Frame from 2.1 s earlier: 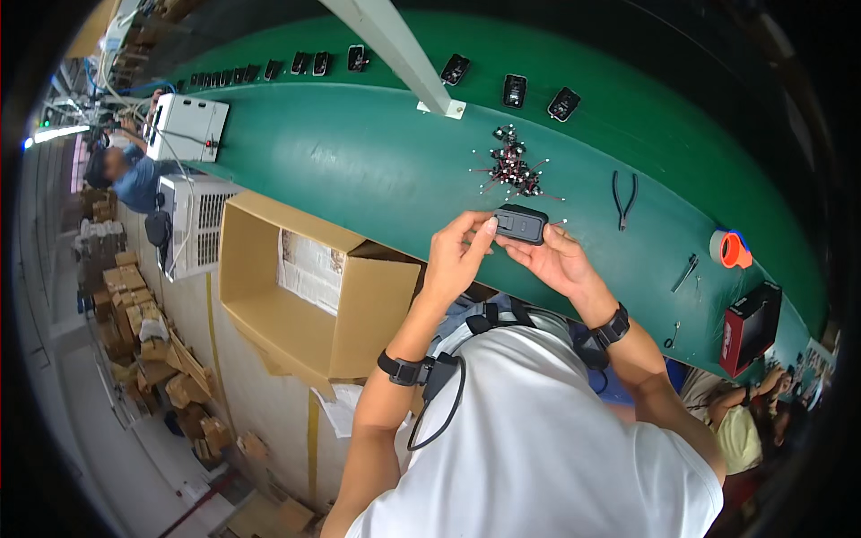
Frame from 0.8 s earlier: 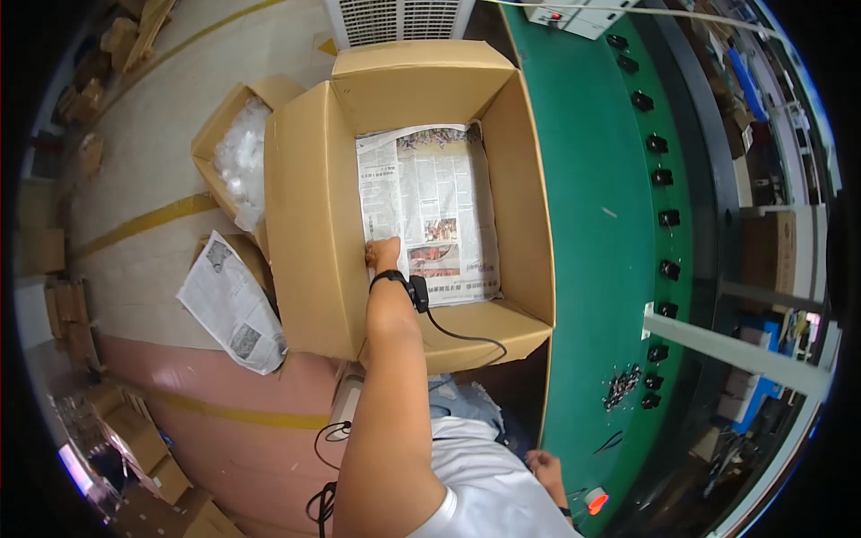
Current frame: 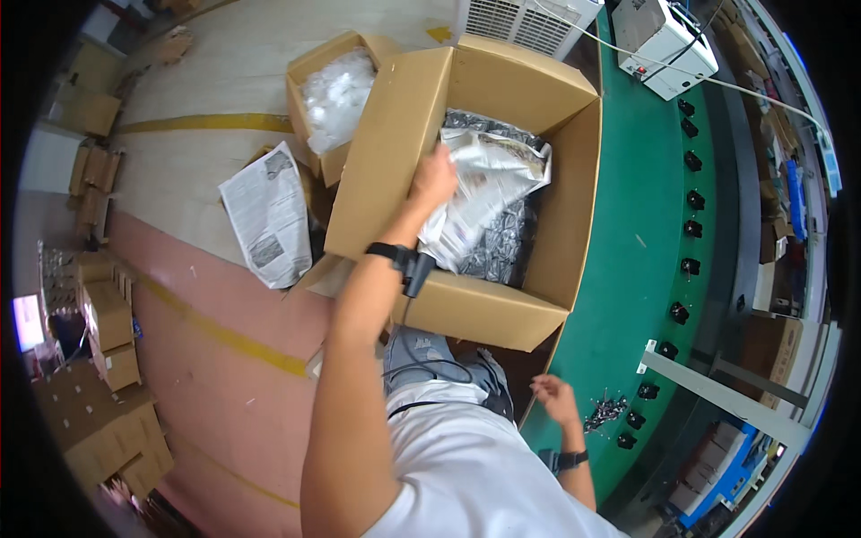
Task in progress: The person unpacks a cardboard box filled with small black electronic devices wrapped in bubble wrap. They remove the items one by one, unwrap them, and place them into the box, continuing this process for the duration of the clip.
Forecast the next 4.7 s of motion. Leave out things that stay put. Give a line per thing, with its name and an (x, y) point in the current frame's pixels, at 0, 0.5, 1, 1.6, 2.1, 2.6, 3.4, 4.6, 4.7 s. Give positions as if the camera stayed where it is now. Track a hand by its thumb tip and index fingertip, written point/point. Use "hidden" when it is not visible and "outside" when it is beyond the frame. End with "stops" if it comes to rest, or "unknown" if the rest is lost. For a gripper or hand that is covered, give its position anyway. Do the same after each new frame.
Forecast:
newspaper sheet: (482, 191) (233, 256) (297, 243) (296, 228) (309, 197) stops
bunch of clear plastic bags: hidden hidden hidden hidden hidden hidden hidden (454, 202) (456, 183)
left hand: (451, 165)/(445, 158) (197, 304)/(188, 309) (291, 283)/(275, 272) (274, 251)/(256, 236) (399, 192)/(394, 159) (410, 212)/(402, 168) (408, 212)/(398, 170) (445, 206)/(439, 205) (442, 188)/(436, 186)
right hand: (538, 388)/(536, 381) (546, 364)/(544, 367) (542, 381)/(541, 386) (494, 341)/(482, 340) (488, 261)/(494, 261) (439, 272)/(446, 269) (439, 265)/(449, 272) (464, 241)/(458, 244) (462, 266)/(451, 259)

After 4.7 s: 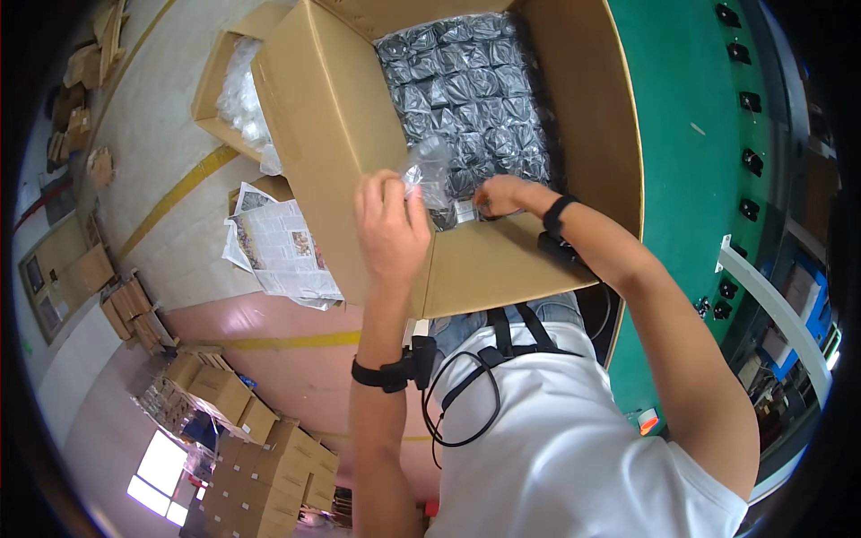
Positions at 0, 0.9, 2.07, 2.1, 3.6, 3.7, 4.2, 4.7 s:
bunch of clear plastic bags: (428, 172) (406, 164) (429, 194) (422, 202) (411, 259) (400, 261) (408, 239) (467, 225)
left hand: (414, 191)/(405, 193) (403, 188)/(393, 185) (430, 217)/(424, 202) (420, 221)/(415, 209) (397, 234)/(394, 213) (390, 238)/(383, 220) (416, 219)/(398, 206) (468, 233)/(448, 228)
right hand: (490, 210)/(474, 202) (492, 224)/(476, 216) (502, 177)/(486, 178) (511, 191)/(495, 193) (453, 231)/(459, 221) (446, 237)/(452, 225) (452, 219)/(461, 221) (485, 221)/(508, 221)

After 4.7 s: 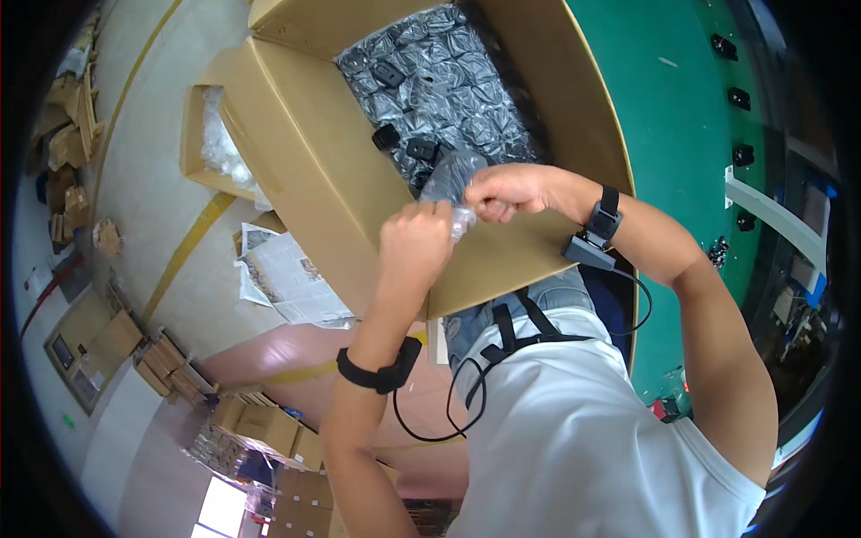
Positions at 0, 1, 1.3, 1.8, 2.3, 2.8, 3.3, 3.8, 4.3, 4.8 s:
bunch of clear plastic bags: (455, 218) (459, 263) (452, 252) (459, 214) (457, 244) (458, 295) (446, 226) (452, 283) (458, 263) (456, 246)
left hand: (458, 226)/(437, 225) (449, 278)/(439, 278) (449, 268)/(443, 262) (465, 213)/(445, 186) (450, 240)/(447, 230) (451, 257)/(448, 249) (449, 227)/(441, 215) (442, 253)/(435, 257) (472, 243)/(446, 204) (449, 249)/(440, 231)
right hand: (471, 210)/(493, 205) (514, 193)/(517, 193) (515, 185)/(515, 185) (490, 188)/(478, 182) (471, 167)/(458, 152) (441, 107)/(440, 107) (494, 174)/(489, 175) (486, 158)/(489, 166) (481, 173)/(485, 187) (532, 183)/(537, 178)

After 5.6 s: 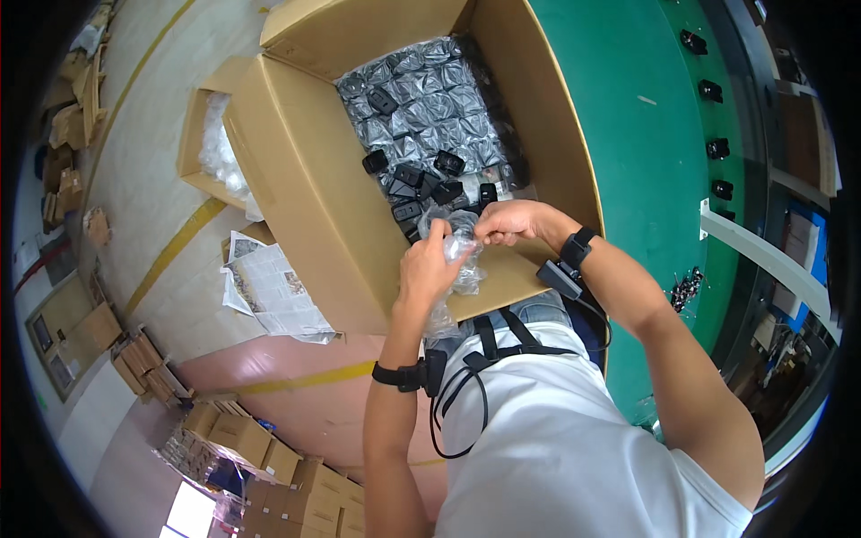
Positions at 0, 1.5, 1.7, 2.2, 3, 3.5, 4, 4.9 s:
bunch of clear plastic bags: (455, 256) (457, 254) (427, 257) (389, 249) (415, 273) (437, 321) (446, 361) (348, 289)
left hand: (466, 253)/(445, 233) (476, 224)/(457, 199) (425, 231)/(411, 226) (370, 248)/(361, 231) (414, 272)/(400, 257) (443, 327)/(444, 314) (457, 361)/(457, 350) (358, 283)/(353, 282)
right hand: (475, 239)/(488, 243) (459, 195)/(460, 190) (438, 195)/(433, 199) (469, 215)/(481, 201) (449, 191)/(450, 189) (448, 220)/(450, 218) (442, 225)/(445, 217) (444, 223)/(451, 224)

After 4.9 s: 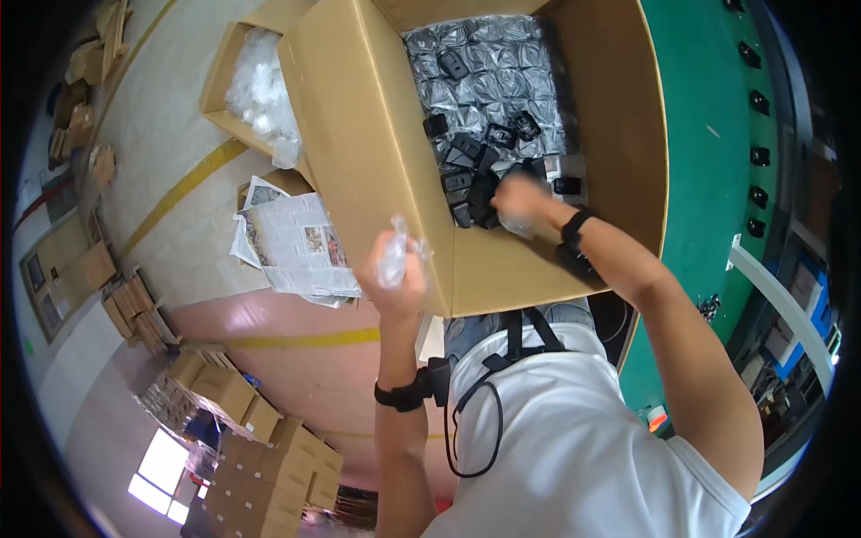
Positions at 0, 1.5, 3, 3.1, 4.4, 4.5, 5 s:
bunch of clear plastic bags: (400, 256) (470, 255) (463, 264) (465, 264) (415, 236) (415, 233) (420, 230)
left hand: (413, 250)/(407, 248) (497, 265)/(470, 238) (478, 271)/(468, 268) (480, 271)/(471, 268) (407, 230)/(398, 213) (406, 222)/(395, 209) (417, 219)/(400, 204)
right hand: (495, 202)/(499, 203) (502, 237)/(505, 244) (454, 158)/(463, 173) (458, 159)/(464, 171) (491, 195)/(499, 194) (503, 161)/(511, 170) (500, 177)/(499, 180)

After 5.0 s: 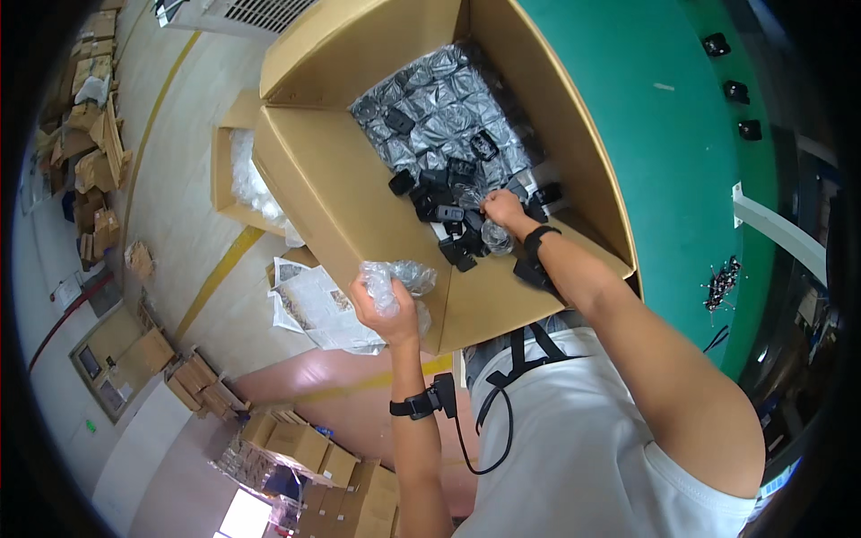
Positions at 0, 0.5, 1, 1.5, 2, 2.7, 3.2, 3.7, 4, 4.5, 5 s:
bunch of clear plastic bags: (394, 288) (394, 286) (394, 285) (472, 290) (452, 306) (477, 293) (442, 283) (421, 299) (451, 327) (451, 292) (403, 289)
left hand: (389, 279)/(371, 271) (383, 278)/(373, 273) (385, 277)/(374, 272) (468, 299)/(466, 277) (453, 307)/(444, 302) (479, 296)/(471, 276) (448, 265)/(440, 256) (457, 331)/(444, 317) (444, 332)/(444, 324) (457, 290)/(450, 270) (420, 299)/(399, 291)
right hand: (482, 206)/(483, 208) (501, 179)/(517, 185) (494, 193)/(496, 195) (486, 257)/(485, 262) (512, 163)/(511, 178) (483, 248)/(484, 253) (465, 174)/(464, 179) (503, 147)/(515, 152) (497, 139)/(500, 154) (485, 227)/(485, 236) (464, 156)/(450, 133)

